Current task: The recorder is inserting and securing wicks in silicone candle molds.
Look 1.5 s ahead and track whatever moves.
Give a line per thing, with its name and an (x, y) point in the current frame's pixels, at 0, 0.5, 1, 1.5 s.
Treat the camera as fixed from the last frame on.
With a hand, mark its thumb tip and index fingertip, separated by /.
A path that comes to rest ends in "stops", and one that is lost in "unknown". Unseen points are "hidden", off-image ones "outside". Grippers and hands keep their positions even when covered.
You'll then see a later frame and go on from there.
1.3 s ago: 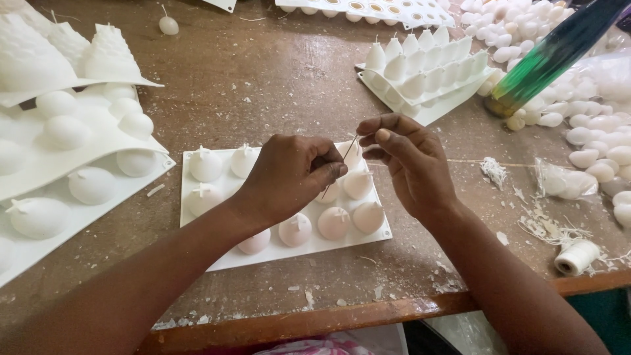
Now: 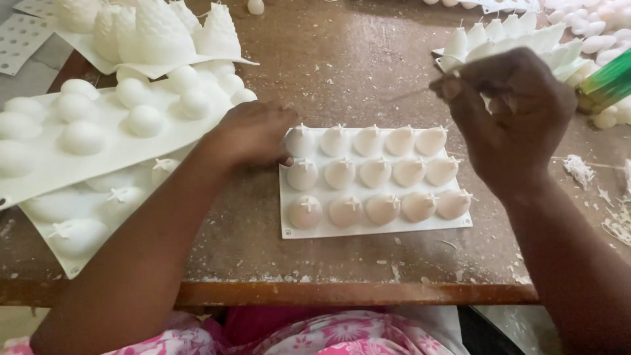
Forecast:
thin metal wick needle: (412, 94) (370, 124) (348, 148) (371, 159)
white wick thread: (557, 159) (517, 159) (498, 154) (522, 158)
left hand: (289, 159)/(290, 120) (296, 165)/(300, 130) (311, 159)/(311, 129) (330, 156)/(328, 129)
right hand: (458, 70)/(458, 81) (412, 96)/(415, 108) (377, 133)/(385, 134) (413, 121)/(417, 128)

